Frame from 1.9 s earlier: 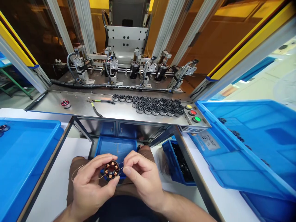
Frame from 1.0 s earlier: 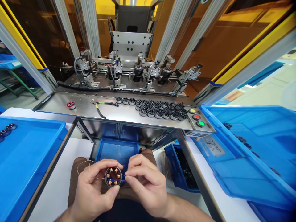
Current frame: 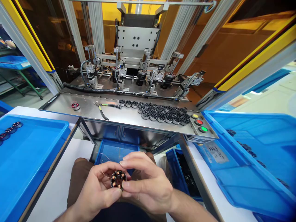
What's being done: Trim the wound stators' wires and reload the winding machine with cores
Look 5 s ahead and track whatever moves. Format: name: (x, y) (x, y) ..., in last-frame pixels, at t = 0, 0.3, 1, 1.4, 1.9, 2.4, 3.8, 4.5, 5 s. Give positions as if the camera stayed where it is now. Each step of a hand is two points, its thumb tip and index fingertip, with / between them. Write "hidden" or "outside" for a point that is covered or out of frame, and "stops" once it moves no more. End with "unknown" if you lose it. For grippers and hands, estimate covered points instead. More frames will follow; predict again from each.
copper-wound stator: (118, 180) (119, 179) (120, 170) (121, 167) (123, 173) (122, 170) (123, 176) (123, 171) (121, 191)
left hand: (122, 192)/(125, 172) (126, 184)/(122, 168) (122, 181)/(125, 161) (112, 174)/(124, 158) (113, 186)/(120, 159) (124, 180)/(121, 167) (124, 177)/(131, 170) (125, 183)/(124, 163) (117, 166)/(128, 195)
right hand: (125, 195)/(121, 191) (135, 187)/(130, 182) (132, 171)/(127, 175) (133, 168)/(129, 174) (135, 176)/(131, 178) (135, 169)/(132, 177) (134, 186)/(129, 184) (133, 177)/(130, 177) (130, 194)/(126, 194)

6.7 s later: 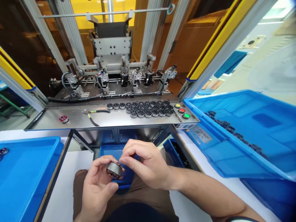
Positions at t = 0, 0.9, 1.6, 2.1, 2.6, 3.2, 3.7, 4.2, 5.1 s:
copper-wound stator: (114, 170) (112, 167) (116, 170) (115, 172) (117, 175) (112, 181) (80, 180) (80, 180) (105, 167)
green and black cutting pliers: (93, 115) (93, 115) (93, 115) (93, 115) (93, 115) (93, 115) (89, 118) (90, 117) (134, 190)
left hand: (114, 182)/(109, 161) (115, 176)/(107, 171) (119, 176)/(115, 160) (117, 177)/(115, 164) (114, 181)/(118, 167) (111, 186)/(115, 174) (83, 184)/(77, 169) (74, 182)/(75, 173) (107, 171)/(103, 159)
right hand: (120, 158)/(124, 167) (126, 162)/(111, 176) (125, 184)/(120, 169) (131, 164)/(133, 171) (123, 172)/(126, 178) (120, 186)/(124, 190) (86, 127)/(90, 113) (90, 123)/(91, 117) (141, 217)/(127, 182)

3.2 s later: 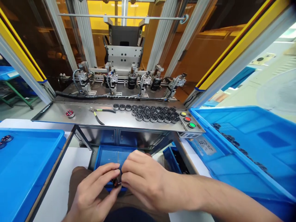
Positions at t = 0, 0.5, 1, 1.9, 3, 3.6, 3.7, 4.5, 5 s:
copper-wound stator: (117, 180) (84, 174) (84, 175) (110, 166) (105, 173) (107, 175) (106, 175) (110, 179) (108, 176)
green and black cutting pliers: (99, 113) (94, 115) (96, 114) (136, 192) (126, 194) (125, 193) (125, 192) (126, 191) (131, 183)
left hand: (115, 185)/(121, 174) (86, 179)/(81, 164) (78, 176)/(79, 168) (111, 170)/(108, 157) (103, 176)/(101, 170) (105, 179)/(105, 174) (105, 178)/(105, 174) (108, 182)/(109, 176) (106, 182)/(107, 169)
right hand: (126, 186)/(128, 190) (92, 123)/(97, 111) (96, 120)/(97, 115) (140, 220)/(129, 183) (136, 209)/(119, 179) (135, 208)/(118, 181) (135, 208)/(118, 181) (135, 204)/(119, 177) (136, 198)/(124, 172)

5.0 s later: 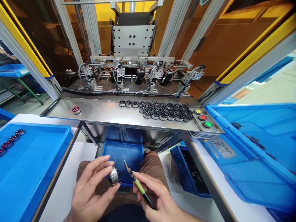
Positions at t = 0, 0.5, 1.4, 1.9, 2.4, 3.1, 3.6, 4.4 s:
copper-wound stator: (113, 176) (113, 173) (113, 173) (110, 169) (88, 164) outside outside hidden
green and black cutting pliers: (138, 184) (139, 198) (136, 196) (136, 179) (110, 135) (96, 114) (95, 114) (90, 111)
left hand: (111, 181)/(112, 169) (109, 178)/(113, 170) (108, 180)/(107, 170) (108, 177)/(104, 164) (86, 171)/(80, 157) outside outside (66, 112)/(66, 105)
right hand: (142, 199)/(130, 172) outside/(130, 187) outside/(125, 181) (142, 208)/(128, 168) (116, 147)/(105, 128) (95, 118)/(95, 113) (95, 117)/(95, 113) (90, 114)/(94, 110)

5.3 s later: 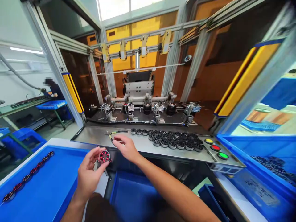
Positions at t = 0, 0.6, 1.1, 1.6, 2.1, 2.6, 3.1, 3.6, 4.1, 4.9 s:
red-wound stator: (105, 157) (128, 195) (129, 196) (130, 193) (130, 199) (133, 196) (133, 195) (133, 203) (133, 206) (131, 204)
left hand: (106, 160)/(98, 148) (129, 202)/(123, 180) (128, 197)/(125, 180) (130, 201)/(122, 176) (132, 207)/(123, 176) (133, 204)/(128, 178) (140, 203)/(134, 184) (135, 206)/(132, 191) (134, 211)/(133, 193) (134, 209)/(132, 192)
right hand: (112, 142)/(112, 140) (143, 199)/(148, 207) outside (143, 199)/(142, 208) outside (140, 189)/(144, 197) (146, 197)/(148, 207) (143, 188)/(142, 198) (141, 186)/(141, 194) (139, 199)/(141, 206)

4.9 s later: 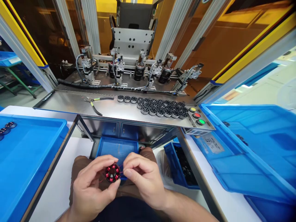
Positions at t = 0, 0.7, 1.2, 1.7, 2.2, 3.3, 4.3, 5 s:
red-wound stator: (112, 173) (112, 174) (115, 181) (116, 179) (115, 176) (119, 177) (121, 177) (122, 175)
left hand: (115, 177)/(115, 165) (115, 175)/(115, 163) (119, 188)/(121, 166) (125, 185)/(119, 169) (126, 190)/(113, 160) (113, 180)/(122, 173) (118, 182)/(119, 168) (120, 181)/(127, 169)
right hand: (123, 170)/(124, 176) (126, 178)/(122, 182) (124, 202)/(117, 189) (132, 187)/(126, 185) (129, 179)/(125, 181) (132, 179)/(127, 182) (128, 166)/(129, 175) (136, 188)/(137, 171)

